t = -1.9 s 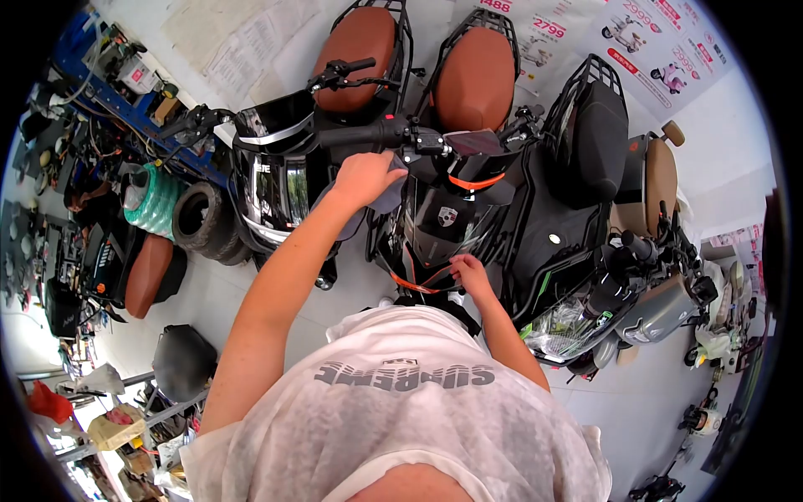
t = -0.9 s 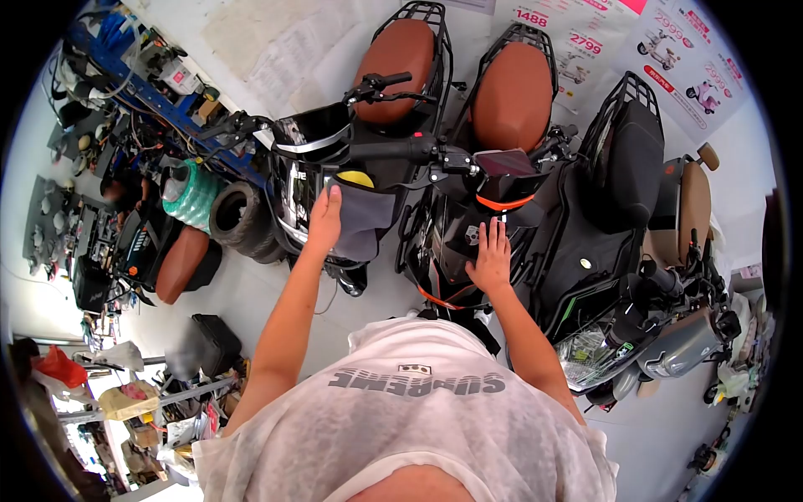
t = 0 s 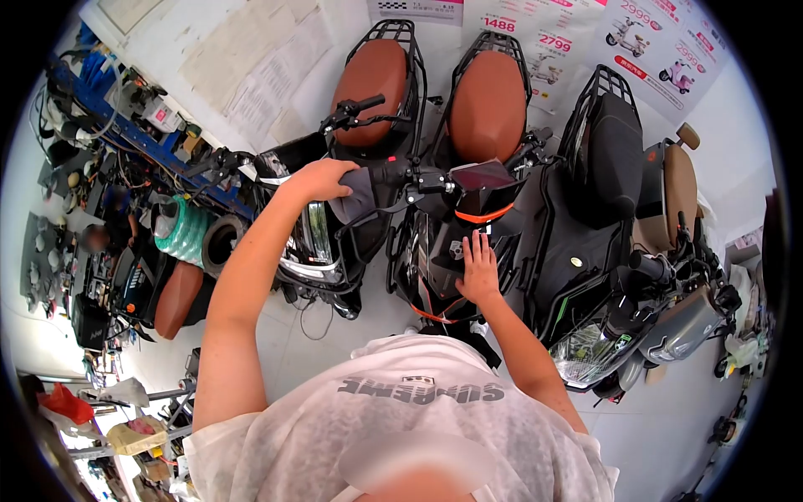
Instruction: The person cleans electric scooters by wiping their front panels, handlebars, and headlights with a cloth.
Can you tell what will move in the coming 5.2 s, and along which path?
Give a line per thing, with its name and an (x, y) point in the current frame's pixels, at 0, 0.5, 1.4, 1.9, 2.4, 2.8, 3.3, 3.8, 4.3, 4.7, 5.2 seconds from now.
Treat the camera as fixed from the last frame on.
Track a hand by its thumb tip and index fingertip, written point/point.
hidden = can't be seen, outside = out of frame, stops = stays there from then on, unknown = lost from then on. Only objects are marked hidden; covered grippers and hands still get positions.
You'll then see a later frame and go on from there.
gray and yellow cleaning cloth: (354, 195) (359, 199) (338, 205) (328, 237) (319, 259) (404, 306) (461, 273) (489, 197) stops
left hand: (352, 193)/(360, 169) (373, 190)/(365, 175) (366, 192)/(363, 176) (310, 213)/(308, 198) (316, 253)/(294, 251) (395, 285)/(378, 295) (443, 265)/(421, 261) (431, 193)/(408, 159) (370, 193)/(367, 176) unknown
right hand: (460, 280)/(468, 238) (458, 282)/(466, 237) (459, 285)/(465, 238) (463, 274)/(466, 237) (406, 275)/(401, 268) (425, 302)/(428, 299) (490, 257)/(490, 256) (475, 207)/(488, 172) (466, 209)/(465, 181) (477, 199)/(496, 171) (482, 195)/(514, 195)

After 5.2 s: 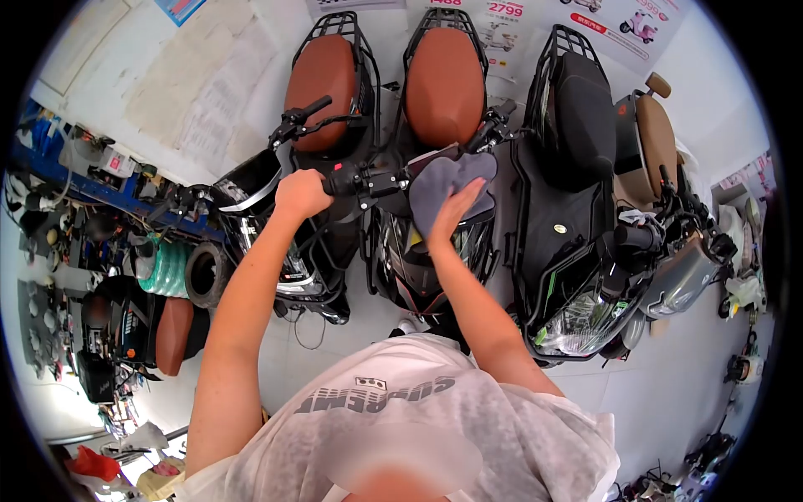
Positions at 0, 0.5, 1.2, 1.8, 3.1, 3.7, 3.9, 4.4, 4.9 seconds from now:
gray and yellow cleaning cloth: (449, 191) (436, 251) (481, 229) (473, 246) (457, 172) (524, 167) (503, 149) (510, 148) (544, 138)
right hand: (445, 184)/(479, 179) (431, 259)/(455, 234) (501, 208)/(490, 211) (486, 235)/(490, 234) (452, 178)/(470, 150) (542, 147)/(525, 139) (512, 128)/(499, 123) (522, 134)/(517, 137) (547, 125)/(538, 129)

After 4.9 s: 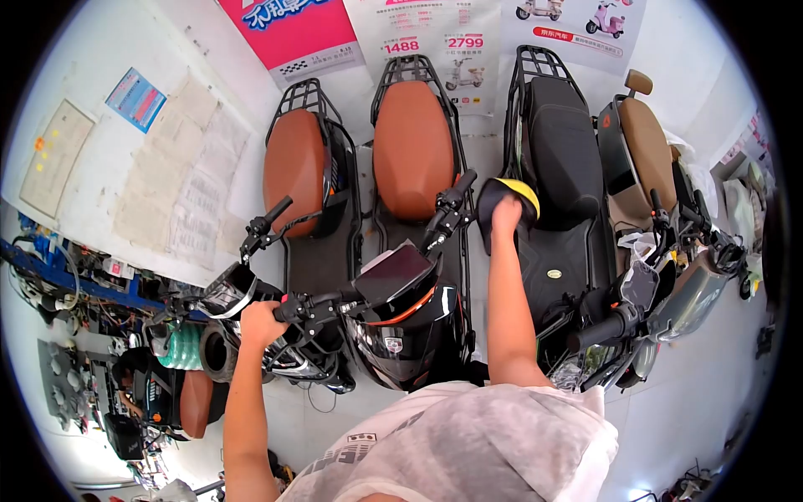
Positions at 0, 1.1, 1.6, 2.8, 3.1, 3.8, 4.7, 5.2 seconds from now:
gray and yellow cleaning cloth: (507, 206) (467, 177) (494, 162) (482, 440) (441, 450) (242, 388) (180, 341) (187, 345)
left hand: (288, 323)/(280, 312) (287, 325)/(281, 314) (283, 322)/(281, 313) (302, 427)/(286, 413) (340, 477)/(344, 475) (265, 467)/(268, 464) (329, 479)/(338, 476) (272, 449)/(277, 449)
right hand: (507, 192)/(501, 195) (465, 166)/(470, 174) (512, 143)/(507, 145) (516, 425)/(490, 421) (470, 435)/(442, 431) (237, 380)/(236, 370) (176, 346)/(176, 336) (178, 348)/(183, 338)

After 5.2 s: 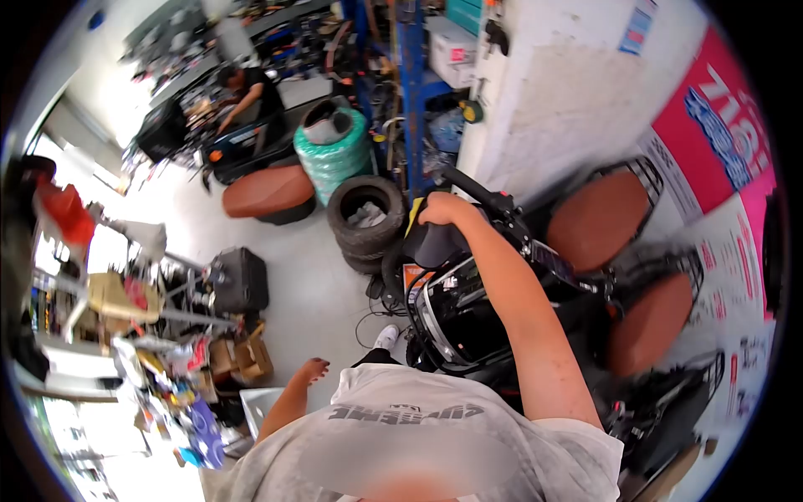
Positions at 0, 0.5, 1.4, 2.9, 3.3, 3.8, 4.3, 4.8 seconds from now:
gray and yellow cleaning cloth: (432, 232) (471, 224) (466, 212) (498, 219) (498, 218) (494, 214) (484, 204) (514, 229)
left hand: (328, 364)/(327, 363) (357, 260)/(359, 261) (439, 228)/(434, 221) (475, 208)/(479, 198) (476, 203)/(479, 197) (473, 201)/(480, 188) (461, 197)/(470, 180) (490, 216)/(518, 194)
right hand: (421, 222)/(431, 216) (452, 230)/(459, 220) (462, 237)/(475, 218) (545, 254)/(547, 259) (545, 255)/(546, 261) (545, 254)/(548, 259) (507, 208)/(518, 205) (546, 247)/(549, 245)

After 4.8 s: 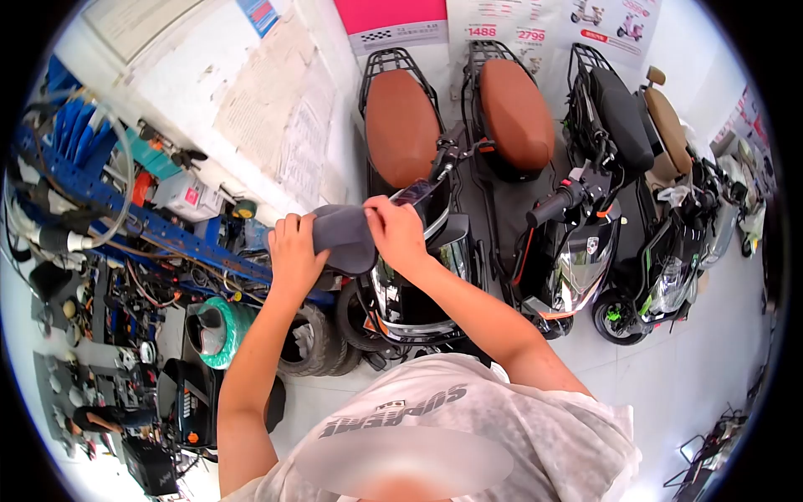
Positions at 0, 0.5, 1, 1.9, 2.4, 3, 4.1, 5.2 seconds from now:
gray and yellow cleaning cloth: (343, 236) (465, 226) (482, 232) (488, 187) (464, 155) (472, 147) (459, 144) (494, 205)
left hand: (325, 251)/(314, 218) (462, 226)/(457, 220) (493, 218)/(492, 201) (429, 215)/(419, 191) (430, 215)/(420, 194) (430, 216)/(419, 195) (430, 215)/(417, 197) (484, 220)/(472, 210)
right hand: (370, 213)/(370, 210) (484, 195)/(492, 182) (497, 218)/(499, 215) (499, 174)/(489, 167) (466, 145)/(465, 151) (454, 126)/(470, 131) (441, 133)/(458, 131) (514, 186)/(505, 174)

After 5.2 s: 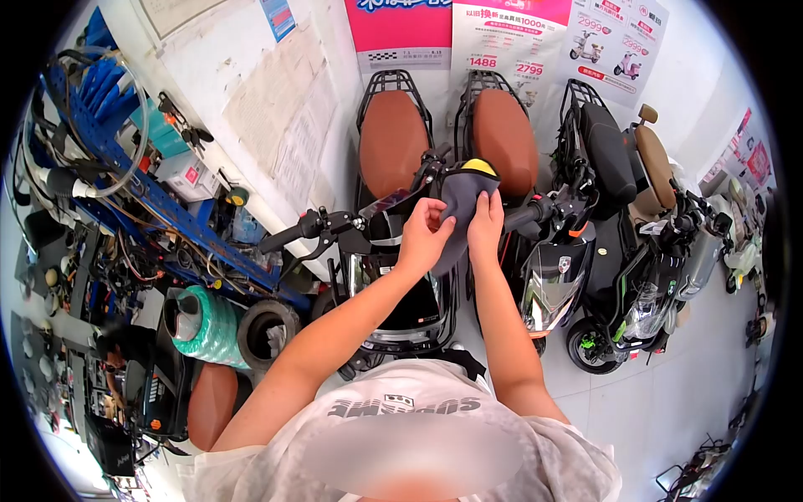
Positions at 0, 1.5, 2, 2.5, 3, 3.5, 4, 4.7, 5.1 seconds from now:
gray and yellow cleaning cloth: (463, 207) (382, 226) (382, 225) (396, 218) (408, 219) (394, 231) (419, 260) (346, 271) (405, 315)
left hand: (453, 219)/(442, 210) (408, 423)/(411, 394) (294, 443)/(349, 465) (312, 400)/(306, 402) (318, 455)/(319, 458) (302, 452)/(304, 454) (307, 456)/(309, 459) (330, 474)/(334, 476) (320, 476)/(324, 478)
right hand: (483, 191)/(477, 181) (384, 212)/(393, 191) (385, 215)/(394, 192) (397, 203)/(403, 183) (412, 210)/(428, 207) (386, 237)/(405, 210) (421, 254)/(429, 240) (344, 265)/(343, 245) (413, 320)/(392, 315)

